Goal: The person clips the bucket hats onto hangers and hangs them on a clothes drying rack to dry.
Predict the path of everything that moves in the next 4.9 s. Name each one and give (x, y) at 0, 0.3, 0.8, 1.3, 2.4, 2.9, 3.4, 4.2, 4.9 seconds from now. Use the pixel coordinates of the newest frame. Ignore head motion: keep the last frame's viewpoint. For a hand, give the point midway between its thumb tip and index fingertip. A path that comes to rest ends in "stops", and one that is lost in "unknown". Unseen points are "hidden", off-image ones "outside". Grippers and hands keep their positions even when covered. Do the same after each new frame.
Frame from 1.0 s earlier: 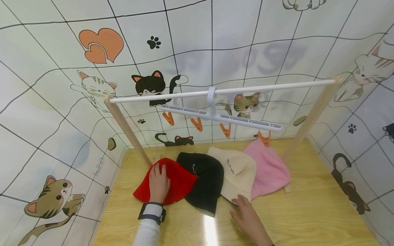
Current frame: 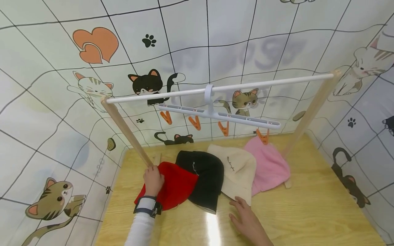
red bucket hat: (171, 184) (171, 188) (170, 190) (167, 188) (168, 174) (166, 170) (164, 167) (162, 170) (161, 173)
left hand: (161, 172) (161, 174) (159, 173) (157, 174) (157, 161) (156, 157) (157, 153) (157, 158) (160, 161)
right hand: (232, 210) (233, 210) (233, 211) (233, 212) (225, 201) (206, 179) (191, 155) (174, 117) (166, 109)

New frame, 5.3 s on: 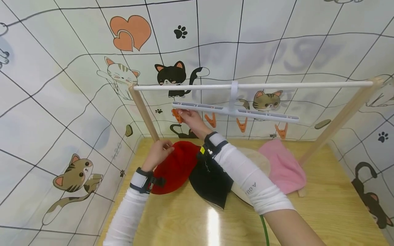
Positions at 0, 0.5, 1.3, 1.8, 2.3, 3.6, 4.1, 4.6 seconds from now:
red bucket hat: (175, 167) (175, 157) (173, 158) (172, 159) (176, 155) (176, 153) (178, 155) (180, 157)
pale blue hanger with orange clips: (231, 111) (229, 113) (225, 114) (223, 112) (224, 107) (209, 108) stops
left hand: (176, 149) (174, 139) (174, 136) (172, 136) (171, 136) (164, 136) (165, 138) (168, 139)
right hand: (180, 108) (174, 115) (173, 120) (173, 122) (181, 123) (201, 147) (208, 153) (221, 157)

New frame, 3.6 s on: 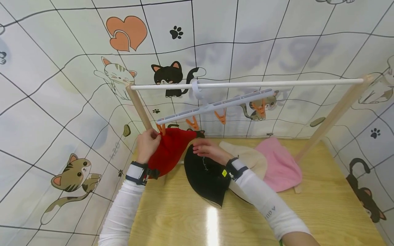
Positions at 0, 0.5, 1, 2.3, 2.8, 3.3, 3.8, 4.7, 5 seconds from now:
red bucket hat: (169, 150) (171, 153) (173, 155) (190, 161) stops
black bucket hat: (206, 174) (206, 174) (206, 174) (206, 174) (206, 174) (206, 174) (216, 173) stops
left hand: (161, 135) (162, 138) (165, 139) (190, 146) (205, 154) (212, 163) (216, 171) (228, 166) (230, 167)
right hand: (198, 146) (205, 152) (218, 157) (224, 148) (210, 132) (199, 117) (195, 116) (193, 119) (194, 120)

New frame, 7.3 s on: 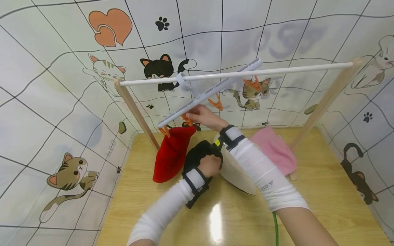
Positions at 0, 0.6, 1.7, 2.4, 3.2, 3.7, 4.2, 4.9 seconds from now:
black bucket hat: (198, 162) (199, 161) (191, 155) (187, 154) (188, 153) (187, 153) (185, 152) (183, 151)
left hand: (218, 171) (203, 162) (191, 142) (188, 130) (189, 127) (189, 126) (188, 124) (184, 125)

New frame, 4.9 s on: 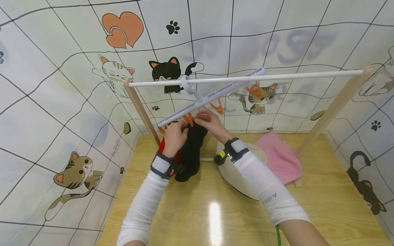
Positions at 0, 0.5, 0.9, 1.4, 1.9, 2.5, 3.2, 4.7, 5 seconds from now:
black bucket hat: (191, 153) (193, 148) (205, 141) stops
beige bucket hat: (237, 173) (237, 173) (237, 173) (237, 173) (237, 173) (237, 173) (243, 158) (225, 156) (223, 153)
pink bucket hat: (281, 159) (281, 159) (281, 159) (281, 159) (281, 159) (281, 159) (281, 159) (266, 162) (259, 164)
left hand: (190, 127) (190, 123) (201, 123) (222, 132) (232, 140) (248, 147) (270, 159) (252, 159) (247, 157)
right hand: (199, 117) (217, 137) (229, 145) (250, 151) (271, 159) (284, 167) (288, 175) (284, 179) (284, 180)

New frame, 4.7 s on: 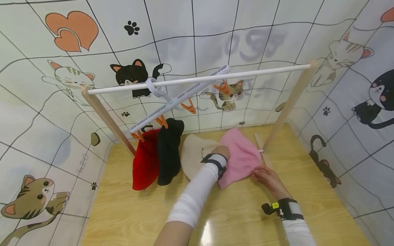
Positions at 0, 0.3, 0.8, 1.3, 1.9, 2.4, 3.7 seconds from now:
beige bucket hat: (199, 156) (195, 154) (189, 143) (199, 145) (205, 144) (205, 145) (200, 152)
left hand: (228, 154) (223, 154) (213, 143) (205, 134) (207, 133) (202, 136) (205, 136)
right hand: (258, 170) (257, 171) (254, 170) (251, 163) (238, 144) (216, 115) (193, 103)

